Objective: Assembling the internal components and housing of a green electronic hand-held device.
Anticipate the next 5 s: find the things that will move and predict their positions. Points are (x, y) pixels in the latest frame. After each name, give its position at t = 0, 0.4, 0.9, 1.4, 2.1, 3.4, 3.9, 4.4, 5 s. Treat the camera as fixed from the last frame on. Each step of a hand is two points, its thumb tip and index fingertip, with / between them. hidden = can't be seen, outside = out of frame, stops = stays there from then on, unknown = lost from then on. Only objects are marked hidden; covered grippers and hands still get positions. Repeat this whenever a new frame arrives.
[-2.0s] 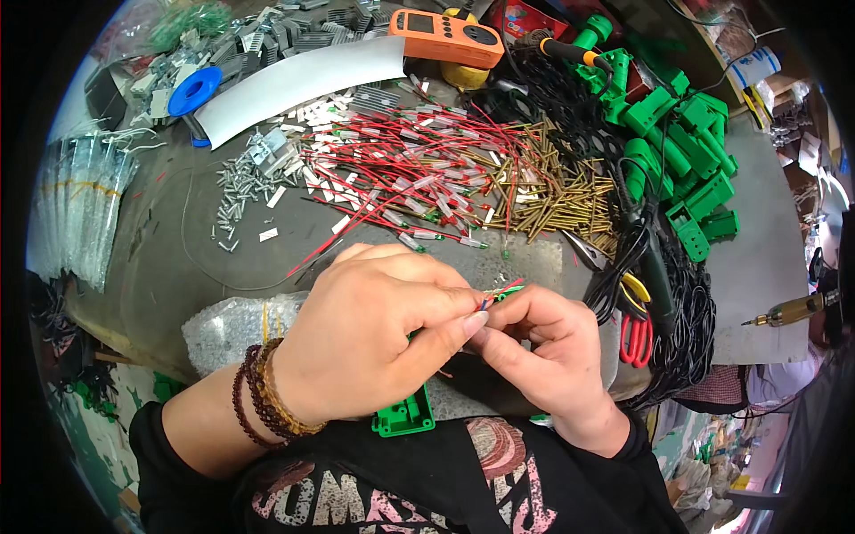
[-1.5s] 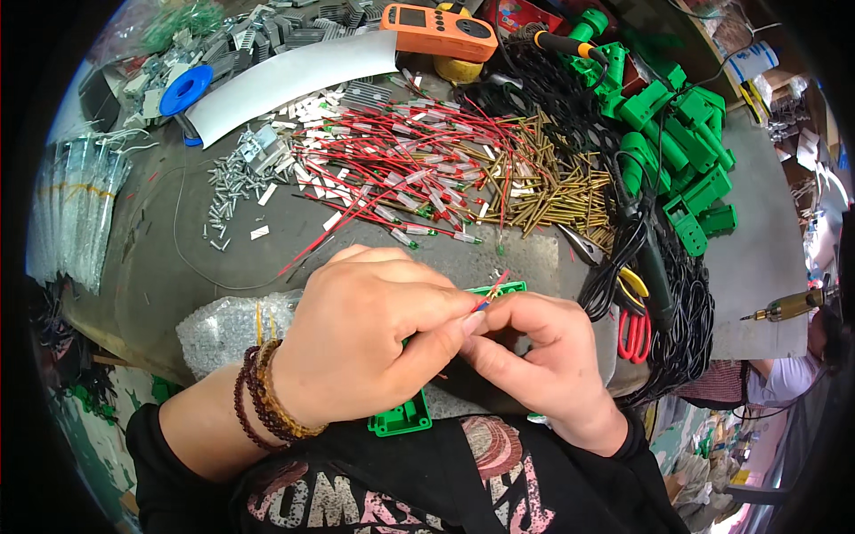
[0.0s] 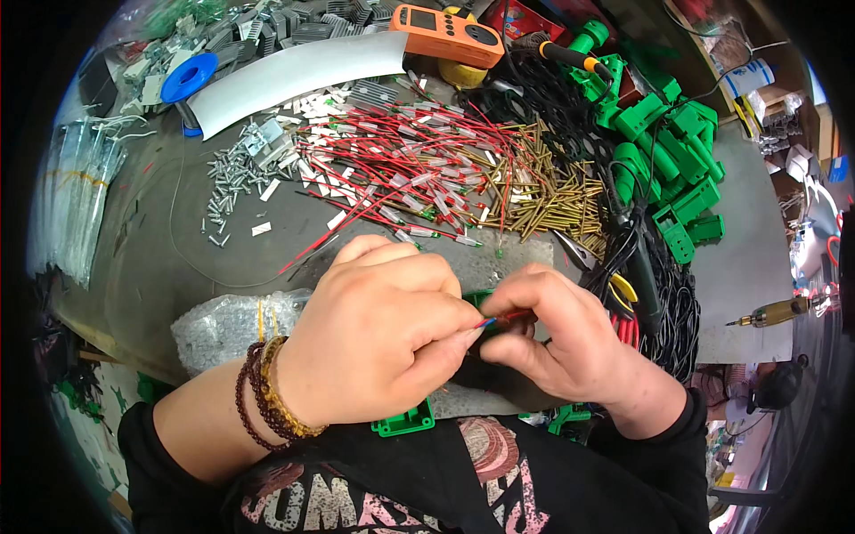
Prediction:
blue and red wire ends: (490, 322) (481, 306) (478, 305) (504, 314) (498, 325) (488, 322) (491, 327) stops
left hand: (451, 338)/(460, 329) (453, 327)/(451, 318) (453, 326)/(455, 317) (470, 335)/(470, 321) (470, 342)/(464, 332) (468, 346)/(475, 299) (465, 343)/(455, 338) stops
right hand: (483, 334)/(500, 312) (472, 294)/(490, 291) (465, 317)/(492, 296) (441, 222)/(458, 230) (506, 265)/(502, 251) (492, 331)/(497, 310) (509, 322)/(515, 323) (497, 331)/(501, 320) (531, 310)/(527, 325)

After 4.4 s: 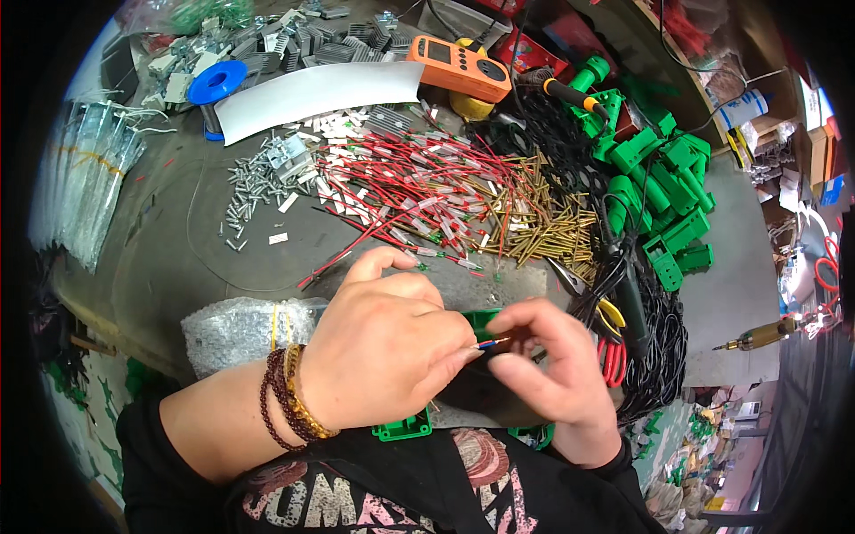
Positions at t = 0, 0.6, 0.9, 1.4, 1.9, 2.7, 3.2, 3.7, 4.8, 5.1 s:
green device housing with attached cord: (403, 426) (403, 426) (403, 426) (351, 353) (336, 346) stops
blue and red wire ends: (489, 344) (492, 347) (490, 336) (407, 307) stops
soldering iron with black and yellow handle: (562, 91) (562, 91) (562, 91) (562, 91) (562, 91) (641, 206) (589, 249) (575, 250) stops
thin silver solder wire: (204, 267) (204, 267) (204, 267) (204, 267) (191, 228) (175, 235) (261, 184) (333, 223) (384, 285) (389, 285)
left hand: (464, 357)/(458, 353) (463, 358)/(458, 355) (442, 366)/(451, 333) (284, 381)/(300, 292) (323, 280)/(314, 251) (314, 235)/(309, 227) (237, 187)/(252, 168) (316, 232)/(334, 205) (346, 285)/(354, 273) (351, 289)/(360, 275)
right hand: (495, 346)/(499, 336) (526, 328)/(522, 342) (510, 347)/(520, 349) (530, 374)/(541, 345) (608, 212)/(620, 178) (712, 231)/(701, 199) (649, 220)/(628, 206) (638, 222)/(617, 207) (645, 228)/(624, 210) (647, 229)/(626, 207)

